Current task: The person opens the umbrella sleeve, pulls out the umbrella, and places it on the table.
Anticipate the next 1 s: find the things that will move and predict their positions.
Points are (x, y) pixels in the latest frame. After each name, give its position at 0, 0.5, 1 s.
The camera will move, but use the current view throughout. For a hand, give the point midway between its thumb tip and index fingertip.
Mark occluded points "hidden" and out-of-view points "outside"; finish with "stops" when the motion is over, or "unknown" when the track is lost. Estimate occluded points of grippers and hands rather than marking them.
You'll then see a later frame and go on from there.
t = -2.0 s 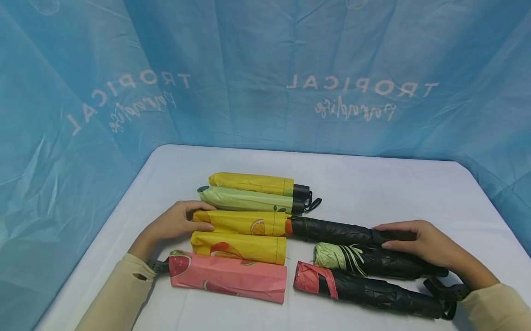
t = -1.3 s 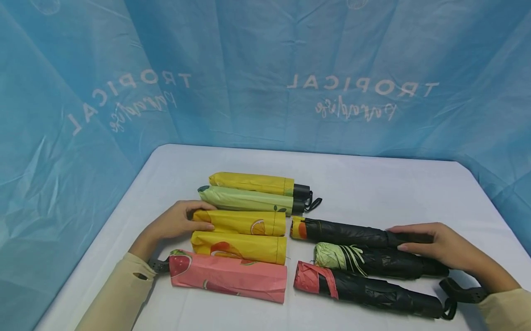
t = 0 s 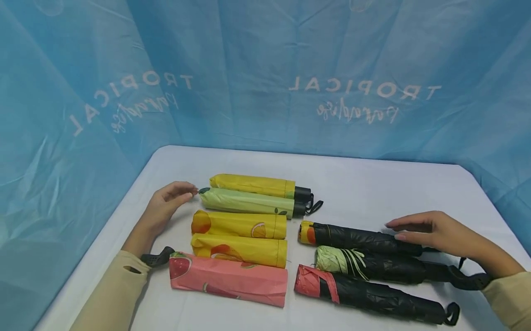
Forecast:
left hand: (189, 191) (198, 184) (208, 194)
right hand: (385, 229) (299, 198) (286, 207)

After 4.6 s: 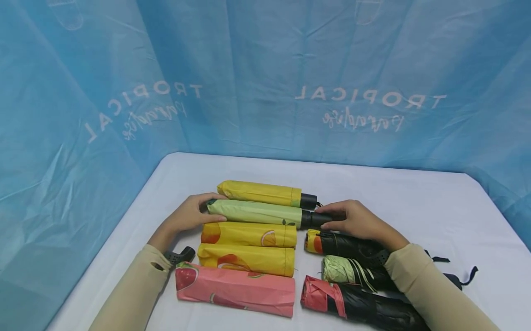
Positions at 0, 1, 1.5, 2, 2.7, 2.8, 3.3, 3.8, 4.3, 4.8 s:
black folded umbrella with yellow tip: (318, 220) (323, 221) (326, 221) (330, 222) (335, 223) (337, 223) (343, 224) (348, 225) (354, 226) (360, 226)
right hand: (312, 219) (323, 220) (329, 221) (338, 222) (349, 224) (353, 224) (367, 226) (376, 229) (386, 231) (395, 233)

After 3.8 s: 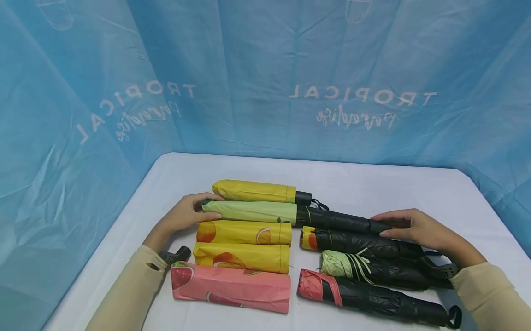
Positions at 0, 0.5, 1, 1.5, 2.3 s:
black folded umbrella with yellow tip: (343, 222) (348, 223) (354, 222) (363, 224) (364, 224)
left hand: (217, 207) (217, 208) (216, 207) (217, 207) (206, 174)
right hand: (370, 225) (379, 227) (389, 228) (399, 228) (346, 185)

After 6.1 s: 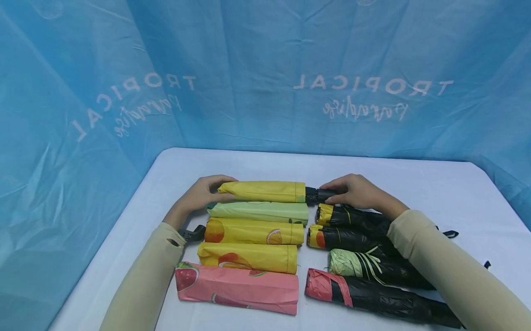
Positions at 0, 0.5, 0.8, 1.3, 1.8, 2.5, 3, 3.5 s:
black folded umbrella: (322, 196) (327, 196) (328, 197) (332, 197) (338, 198) (344, 200) (349, 200) (357, 201)
right hand: (317, 194) (327, 196) (328, 195) (338, 197) (349, 198) (362, 200) (374, 202) (386, 204)

